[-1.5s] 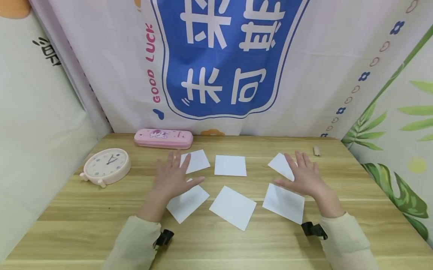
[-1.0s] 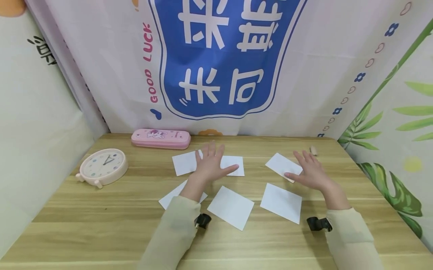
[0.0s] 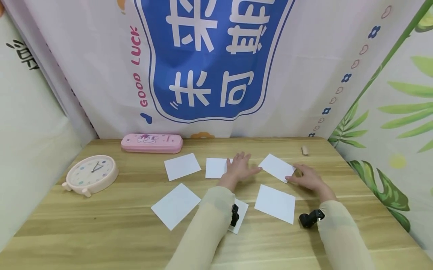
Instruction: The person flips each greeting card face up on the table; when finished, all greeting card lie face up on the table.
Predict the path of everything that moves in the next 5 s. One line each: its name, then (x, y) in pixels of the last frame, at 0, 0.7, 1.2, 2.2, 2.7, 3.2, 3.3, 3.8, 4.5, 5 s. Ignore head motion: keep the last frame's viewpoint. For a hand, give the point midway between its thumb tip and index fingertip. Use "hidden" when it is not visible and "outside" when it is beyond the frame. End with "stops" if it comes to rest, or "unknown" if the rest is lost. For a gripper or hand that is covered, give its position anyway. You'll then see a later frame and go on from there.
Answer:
left hand: (250, 160) (254, 168) stops

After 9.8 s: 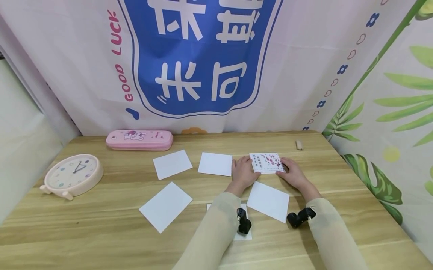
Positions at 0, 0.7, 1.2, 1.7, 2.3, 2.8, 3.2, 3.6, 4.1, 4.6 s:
right hand: (273, 165) (272, 165) (273, 165) (273, 165) (273, 165) (273, 160) (253, 150) (234, 149) (219, 156) (219, 162)

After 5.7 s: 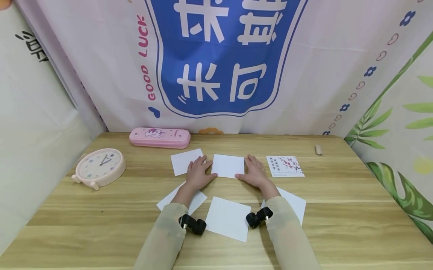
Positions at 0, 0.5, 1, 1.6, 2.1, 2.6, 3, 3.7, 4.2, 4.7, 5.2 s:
right hand: (234, 165) (235, 165) (235, 166) (236, 166) (235, 166) (236, 166) (236, 165) (235, 162) (234, 159) (237, 161) (239, 156)

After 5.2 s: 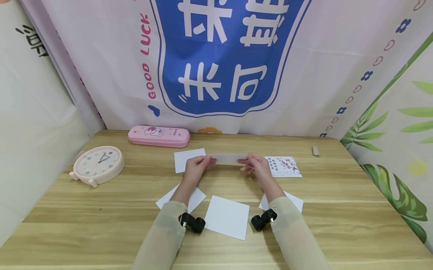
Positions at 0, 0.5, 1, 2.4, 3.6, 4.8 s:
white greeting card with red calligraphy: (228, 159) (228, 159) (231, 156) (247, 163) stops
left hand: (207, 157) (206, 156) (212, 158) (228, 165) (228, 167) (215, 155)
right hand: (239, 156) (239, 156) (238, 158) (252, 166) (253, 168) (244, 155)

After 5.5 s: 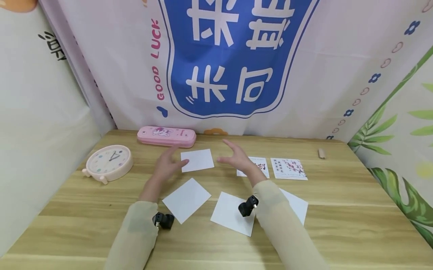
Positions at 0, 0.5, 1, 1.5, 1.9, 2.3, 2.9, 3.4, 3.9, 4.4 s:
left hand: (178, 152) (175, 158) (177, 163) (174, 163) (175, 163) (175, 164) (174, 168) (174, 167) (173, 164) (172, 160)
right hand: (214, 149) (201, 160) (202, 166) stops

